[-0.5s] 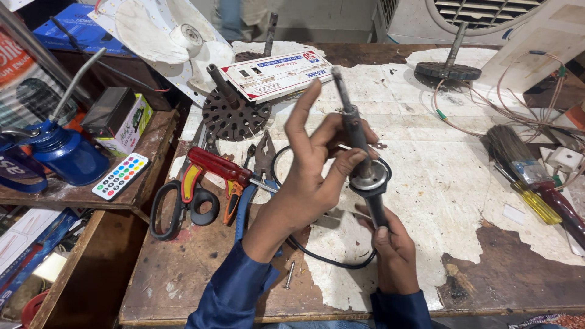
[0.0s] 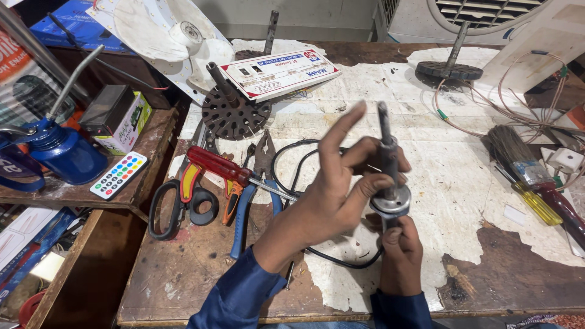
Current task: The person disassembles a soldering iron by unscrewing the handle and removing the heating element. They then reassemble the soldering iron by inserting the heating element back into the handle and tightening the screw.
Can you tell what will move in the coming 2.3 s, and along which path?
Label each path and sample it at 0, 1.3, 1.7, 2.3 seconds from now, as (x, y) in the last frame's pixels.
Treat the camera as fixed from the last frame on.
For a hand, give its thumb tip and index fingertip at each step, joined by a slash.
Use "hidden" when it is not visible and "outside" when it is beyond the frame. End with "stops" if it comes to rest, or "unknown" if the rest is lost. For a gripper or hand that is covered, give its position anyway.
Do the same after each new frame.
soldering iron with black handle: (390, 194) (411, 212) (412, 210) (406, 202)
left hand: (386, 176)/(362, 115) (410, 221)/(400, 149) (410, 216)/(398, 152) (405, 198)/(389, 134)
right hand: (390, 225)/(384, 206) (386, 242)/(392, 213) (387, 241)/(397, 209) (392, 227)/(395, 201)

